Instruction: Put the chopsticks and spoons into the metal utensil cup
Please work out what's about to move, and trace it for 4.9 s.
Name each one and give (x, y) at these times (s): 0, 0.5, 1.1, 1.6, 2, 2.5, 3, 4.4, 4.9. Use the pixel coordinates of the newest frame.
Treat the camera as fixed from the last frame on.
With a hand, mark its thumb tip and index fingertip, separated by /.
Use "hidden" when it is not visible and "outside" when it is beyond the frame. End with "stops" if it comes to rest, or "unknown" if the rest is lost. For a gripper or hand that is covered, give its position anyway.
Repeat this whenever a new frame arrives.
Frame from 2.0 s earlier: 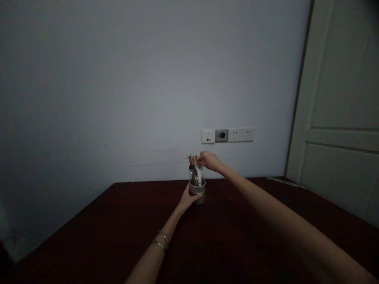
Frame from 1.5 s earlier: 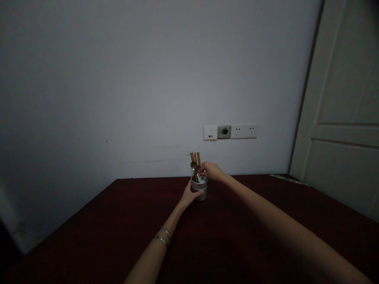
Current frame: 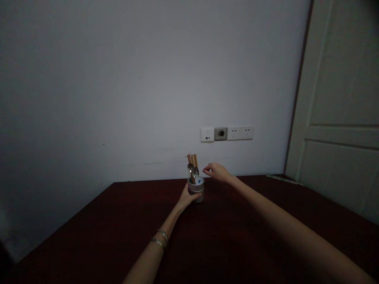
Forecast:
metal utensil cup: (196, 190) (196, 190) (196, 190) (196, 190) (196, 190) (196, 190) (195, 189) (127, 209) (120, 218)
white ceramic soup spoon: (199, 181) (199, 181) (199, 181) (199, 181) (199, 181) (199, 181) (199, 181) (130, 198) (123, 206)
left hand: (201, 195)/(195, 181) (200, 193)/(192, 179) (174, 186)/(174, 181) (179, 196)/(177, 191) (178, 195)/(176, 191) (194, 193)/(184, 176) (201, 189)/(195, 181) (129, 210)/(123, 198) (122, 219)/(116, 206)
right hand: (204, 171)/(204, 172) (218, 181)/(217, 178) (226, 200)/(228, 195) (226, 201)/(227, 196) stops

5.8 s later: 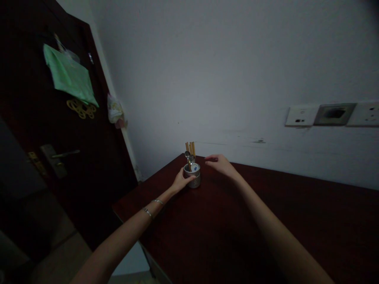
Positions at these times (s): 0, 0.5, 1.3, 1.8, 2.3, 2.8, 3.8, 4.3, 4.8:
white ceramic soup spoon: (195, 168) (195, 168) (195, 167) (196, 165) (193, 161) (201, 142) (207, 169) stops
left hand: (195, 177)/(191, 166) (194, 178)/(190, 166) (183, 160)/(186, 160) (188, 160)/(192, 161) (191, 163)/(192, 162) unknown
right hand: (206, 162)/(205, 160) (196, 165)/(195, 165) (197, 165)/(195, 166) (197, 165)/(195, 164) (196, 162)/(194, 162) (209, 146)/(207, 144) (212, 173)/(210, 175) (214, 169)/(214, 168) (191, 170)/(194, 160)

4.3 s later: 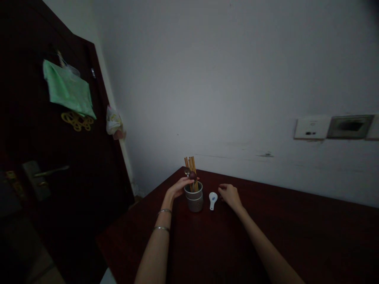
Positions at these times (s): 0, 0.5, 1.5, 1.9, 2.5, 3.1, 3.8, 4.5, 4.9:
long thin metal spoon: (188, 173) (188, 173) (186, 172) (180, 163) (185, 162) (193, 164) (203, 156) (207, 177) (207, 179)
left hand: (194, 181)/(199, 179) (195, 182)/(198, 179) (190, 176)/(186, 177) (181, 159)/(178, 160) (184, 156)/(182, 158) (193, 157)/(191, 159) (183, 154)/(184, 156) (180, 169)/(184, 171) (179, 165)/(180, 167)
right hand: (219, 188)/(218, 186) (192, 191)/(195, 177) stops

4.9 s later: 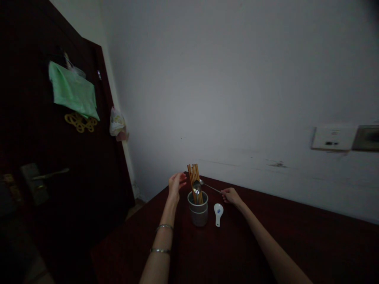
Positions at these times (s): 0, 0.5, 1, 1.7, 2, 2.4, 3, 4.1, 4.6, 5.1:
long thin metal spoon: (211, 188) (212, 189) (211, 189) (211, 189) (211, 189) (211, 189) hidden (203, 184) stops
metal tablespoon: (197, 190) (197, 190) (197, 190) (197, 190) (197, 190) (197, 190) (197, 191) (167, 204) (172, 214) (172, 214)
left hand: (182, 173)/(183, 174) (186, 171)/(186, 175) (196, 179)/(196, 179) (197, 179)/(197, 180) (198, 180)/(197, 181) (197, 180)/(197, 181) (198, 180)/(197, 182) (173, 184)/(170, 188) (179, 194)/(175, 199) (183, 180)/(183, 184)
right hand: (221, 192)/(222, 195) (220, 192)/(220, 195) (220, 194)/(220, 196) (220, 195)/(220, 197) (221, 197)/(220, 197) (221, 197)/(221, 197) (199, 201)/(194, 186) (197, 204)/(193, 196) (197, 203)/(193, 195) (197, 198)/(194, 192)

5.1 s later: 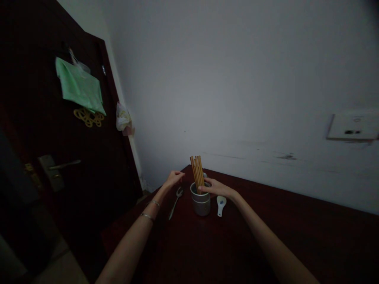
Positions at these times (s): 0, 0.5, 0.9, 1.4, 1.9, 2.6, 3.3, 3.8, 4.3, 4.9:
wooden chopstick: hidden hidden (186, 171) (171, 176) (164, 222) (144, 222) (147, 218) stops
wooden chopstick: hidden hidden (188, 169) (176, 174) (174, 213) (197, 264) (201, 268) stops
left hand: (186, 172)/(187, 175) (198, 175)/(199, 178) (189, 163)/(189, 166) (176, 160)/(177, 163) (178, 186)/(178, 192) (162, 202)/(158, 207) (173, 175)/(173, 180) (203, 175)/(204, 175) (201, 170)/(203, 171) (193, 150)/(194, 150)
right hand: (199, 188)/(196, 183) (199, 189)/(196, 184) (199, 187)/(196, 183) (212, 166)/(211, 165) (173, 220)/(176, 221) (201, 272)/(195, 251) (209, 269)/(203, 245) (228, 215)/(224, 211) (236, 207)/(232, 204) (249, 195)/(243, 193)

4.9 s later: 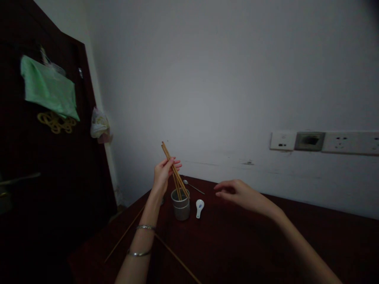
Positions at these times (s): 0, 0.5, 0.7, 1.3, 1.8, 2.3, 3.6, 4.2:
wooden chopstick: (174, 170) (208, 187) (214, 190) (212, 193) (210, 225) (219, 208) (209, 228) (209, 228)
wooden chopstick: (175, 169) (210, 185) (215, 188) (218, 192) (217, 192) (214, 189) hidden (217, 192)
left hand: (175, 159)/(176, 159) (210, 170)/(213, 170) (215, 172)/(217, 172) (214, 181)/(215, 184) (214, 218)/(215, 216) (213, 219)/(216, 216) (182, 182)/(180, 180) (173, 170)/(172, 167)
right hand: (218, 194)/(214, 194) (217, 191)/(210, 191) (213, 195)/(213, 200) (215, 192)/(215, 196) (218, 195)/(220, 196) (216, 190)/(216, 192) (197, 171)/(194, 170) (203, 170)/(200, 169)

